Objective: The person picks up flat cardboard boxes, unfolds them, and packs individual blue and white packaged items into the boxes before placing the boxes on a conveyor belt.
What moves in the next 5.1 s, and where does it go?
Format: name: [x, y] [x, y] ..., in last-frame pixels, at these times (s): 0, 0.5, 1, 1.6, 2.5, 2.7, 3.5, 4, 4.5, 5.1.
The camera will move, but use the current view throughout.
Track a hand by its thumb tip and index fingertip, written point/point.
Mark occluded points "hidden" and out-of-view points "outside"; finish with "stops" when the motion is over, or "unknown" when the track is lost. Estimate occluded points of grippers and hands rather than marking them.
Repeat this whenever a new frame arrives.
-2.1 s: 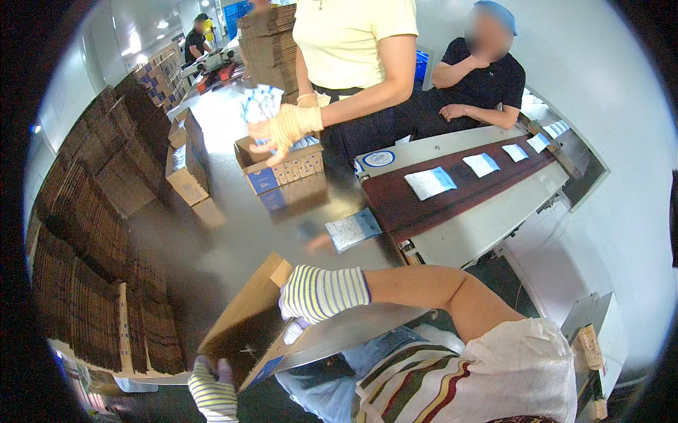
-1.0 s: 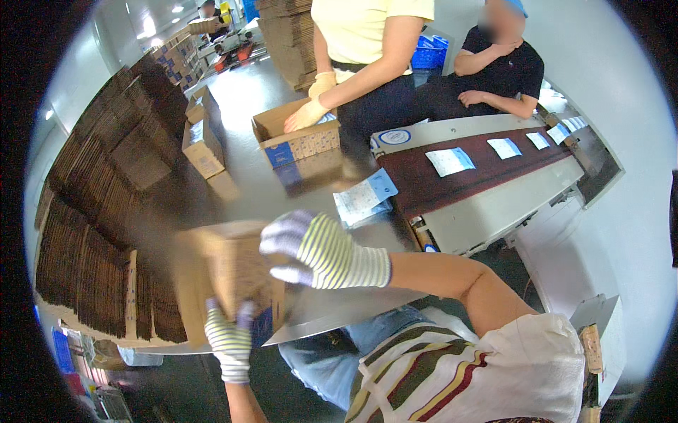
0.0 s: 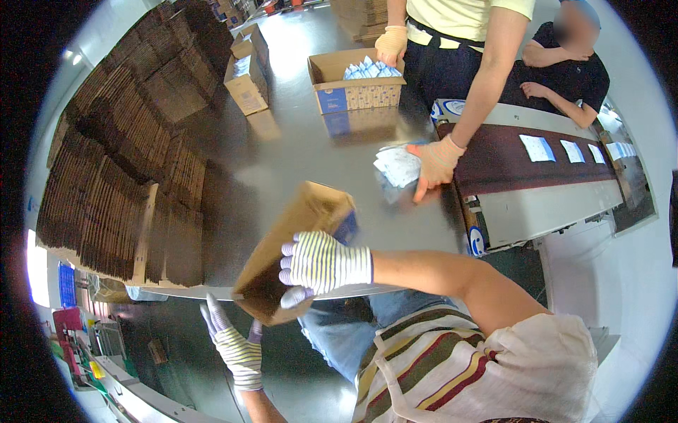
brown cardboard box with blue label: [293, 250] [282, 235] [281, 236] [281, 239] [282, 239] [281, 240] [279, 242] [275, 243] [269, 231] [294, 236]
bunch of blue and white packets: hidden hidden [418, 167] [418, 167] [418, 167] [418, 167] [409, 168] [372, 229] [277, 273] [316, 281]
left hand: [252, 316]/[214, 296] [315, 296]/[294, 302] [296, 294]/[293, 301] [287, 295]/[289, 300] [286, 299]/[289, 304] [287, 299]/[289, 301] [292, 298]/[293, 304] [297, 295]/[297, 300] [306, 301]/[294, 302] [299, 234]/[295, 236]
right hand: [288, 302]/[294, 275] [289, 236]/[277, 230] [286, 237]/[275, 231] [284, 236]/[273, 232] [378, 247]/[370, 228] [431, 161]/[429, 154] [414, 161]/[411, 150] [385, 237]/[368, 198] [306, 276]/[283, 237] [333, 308]/[317, 263]

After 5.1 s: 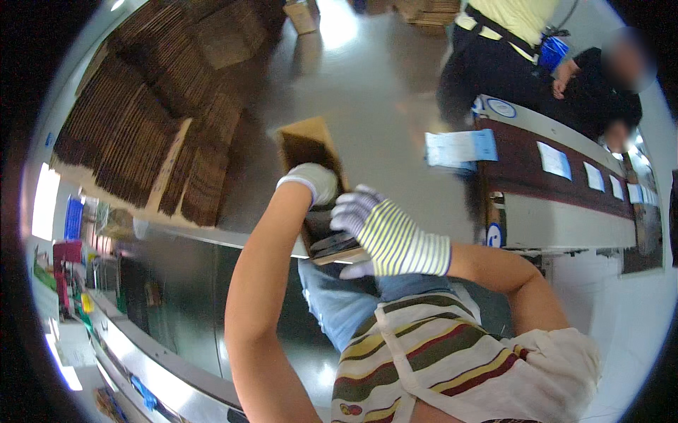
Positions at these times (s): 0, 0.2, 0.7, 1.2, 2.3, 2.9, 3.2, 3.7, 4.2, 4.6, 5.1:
brown cardboard box with blue label: [321, 190] [305, 199] [299, 201] [304, 198] [296, 200] [314, 195] [303, 204] [292, 206] [306, 203] stops
bunch of blue and white packets: [333, 239] [313, 246] [324, 241] [333, 240] [335, 243] [329, 249] [324, 253] stops
bunch of blue and white packets: [458, 149] [458, 149] [458, 149] [458, 149] [391, 175] [291, 177] [303, 207] [300, 228] [323, 228] stops
bunch of blue and white packets: hidden hidden hidden hidden [449, 154] [449, 154] [449, 154] [449, 154] [449, 154] [447, 158] [443, 208]
left hand: [325, 191]/[320, 193] [322, 220]/[317, 218] [328, 233]/[313, 230] [334, 232]/[320, 229] [337, 230]/[322, 229] [337, 212]/[326, 211] [293, 164]/[288, 163] [304, 206]/[300, 203] [323, 215]/[313, 199] stops
right hand: [345, 267]/[340, 219] [339, 253]/[333, 232] [404, 168]/[406, 150] [468, 129]/[463, 120] [394, 170]/[373, 165] [313, 207]/[303, 163] [317, 211]/[303, 151] [322, 277]/[315, 271] [450, 132]/[444, 121] [448, 167]/[447, 148] [451, 190]/[427, 193]

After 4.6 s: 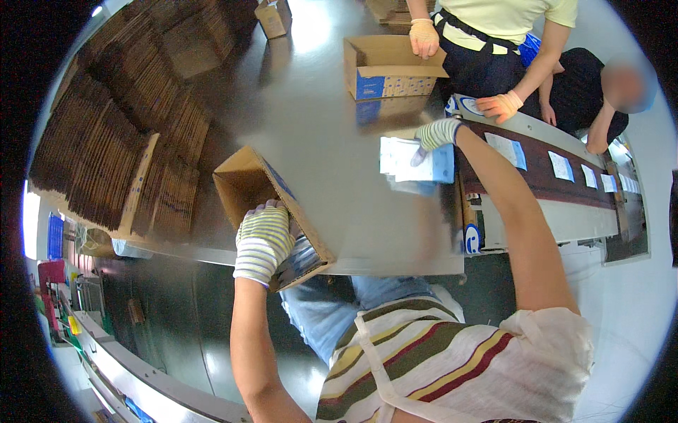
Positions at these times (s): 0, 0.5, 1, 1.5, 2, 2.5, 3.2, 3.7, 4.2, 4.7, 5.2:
brown cardboard box with blue label: [272, 216] [273, 216] [280, 210] [298, 215] [298, 206] [294, 158] outside stops
brown cardboard box with blue label: hidden hidden hidden hidden hidden hidden hidden hidden [120, 92] [313, 205] [361, 249]
bunch of blue and white packets: [295, 241] [296, 244] [305, 241] [308, 241] [312, 240] [275, 163] hidden hidden hidden hidden hidden
bunch of blue and white packets: [416, 161] [413, 214] [324, 160] [236, 184] [256, 202] [256, 202] hidden hidden hidden hidden hidden
left hand: [294, 223]/[281, 209] [293, 225]/[282, 210] [300, 220]/[284, 198] [311, 221]/[294, 210] [320, 227]/[304, 213] [279, 197]/[283, 180] [179, 207]/[175, 184] unknown
right hand: [419, 169]/[417, 149] [422, 194]/[397, 198] [325, 197]/[308, 155] [265, 204]/[255, 152] [288, 217]/[276, 164] [290, 222]/[278, 210] [315, 201]/[310, 172] [340, 229]/[339, 207] [343, 228]/[342, 208] [403, 181]/[383, 169] [416, 183]/[417, 169]

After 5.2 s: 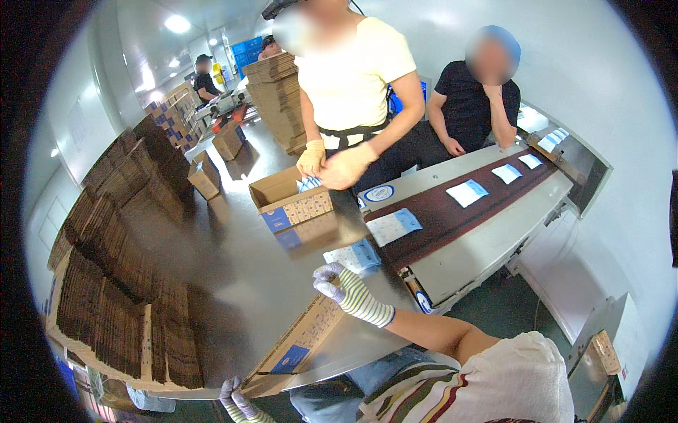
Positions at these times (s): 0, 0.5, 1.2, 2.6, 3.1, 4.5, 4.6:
brown cardboard box with blue label: [297, 341] [300, 349] [305, 348] [272, 348] [254, 359] [272, 347] [272, 346]
left hand: [232, 394]/[231, 380] [234, 386]/[233, 382] [248, 399]/[232, 394] [290, 347]/[272, 340] [287, 376]/[258, 364] [314, 399]/[293, 387] [316, 396]/[295, 391]
right hand: [317, 286]/[317, 276] [317, 297]/[320, 277] [325, 307]/[326, 277] [292, 327]/[285, 319] [313, 324]/[303, 292] [269, 339]/[267, 336] [262, 340]/[260, 337]

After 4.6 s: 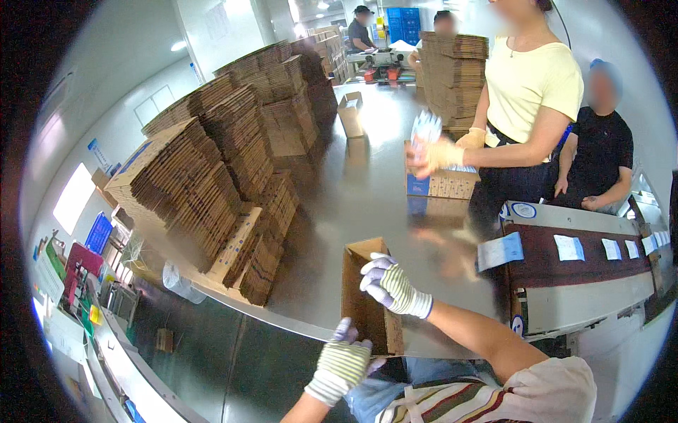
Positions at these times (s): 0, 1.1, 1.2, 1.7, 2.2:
left hand: [379, 361]/[363, 348] [393, 345]/[385, 343] [407, 352]/[390, 345] [403, 356]/[379, 353] [405, 354]/[379, 352]
right hand: [367, 288]/[366, 285] [375, 283]/[375, 287] [380, 281]/[377, 281] [434, 312]/[436, 295] [510, 231]/[509, 227]

